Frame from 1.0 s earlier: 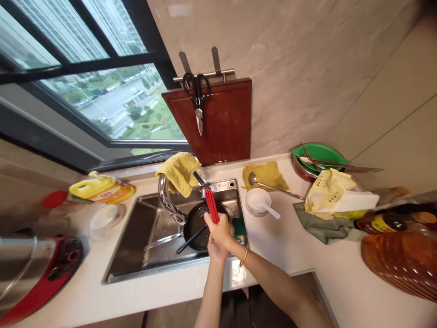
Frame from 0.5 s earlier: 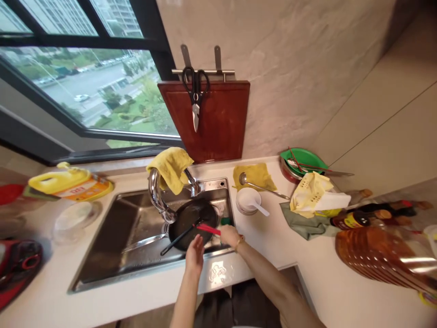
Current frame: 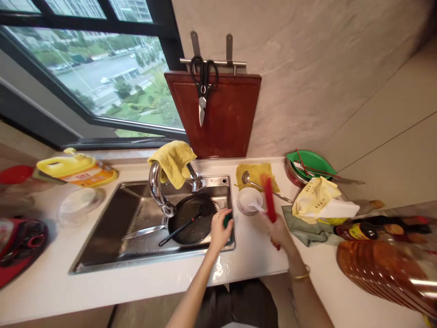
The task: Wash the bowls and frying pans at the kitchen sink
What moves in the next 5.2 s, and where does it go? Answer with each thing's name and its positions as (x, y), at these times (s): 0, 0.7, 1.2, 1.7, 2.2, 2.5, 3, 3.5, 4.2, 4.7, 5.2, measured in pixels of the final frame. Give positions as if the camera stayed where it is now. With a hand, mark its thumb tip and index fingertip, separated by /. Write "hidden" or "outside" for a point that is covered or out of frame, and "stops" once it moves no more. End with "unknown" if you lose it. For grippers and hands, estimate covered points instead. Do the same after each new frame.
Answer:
bunch of red chopsticks: (271, 210) (254, 197) (251, 199) (250, 198) (252, 201) stops
long steel ladle: (263, 188) (263, 188) (263, 188) (263, 188) (263, 189) (263, 190) (271, 170) (202, 246) (193, 241) (198, 239) (178, 248)
white soup spoon: (257, 206) (246, 214) (236, 202) stops
left hand: (233, 222)/(233, 212) (249, 211)/(249, 206) (240, 201)/(239, 194) (240, 198)/(240, 193) (220, 222)/(214, 213) (209, 224)/(205, 218) (207, 188)/(207, 183) (181, 220)/(187, 214) (189, 215)/(197, 214) (199, 233)/(202, 235) (185, 235)/(188, 236)
right hand: (262, 213)/(261, 215) (256, 199)/(256, 199) (252, 200)/(253, 195) (247, 205)/(252, 192) (276, 194)/(276, 193) (276, 197)/(274, 194) (277, 181)/(275, 177) (195, 250)/(201, 252) (191, 250)/(193, 250) unknown

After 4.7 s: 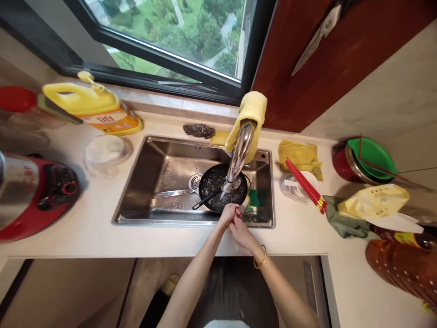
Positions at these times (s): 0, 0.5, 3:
long steel ladle: (236, 211) (218, 218) (177, 222)
left hand: (238, 206)/(240, 208) (224, 205)/(227, 207) (195, 213)/(188, 220)

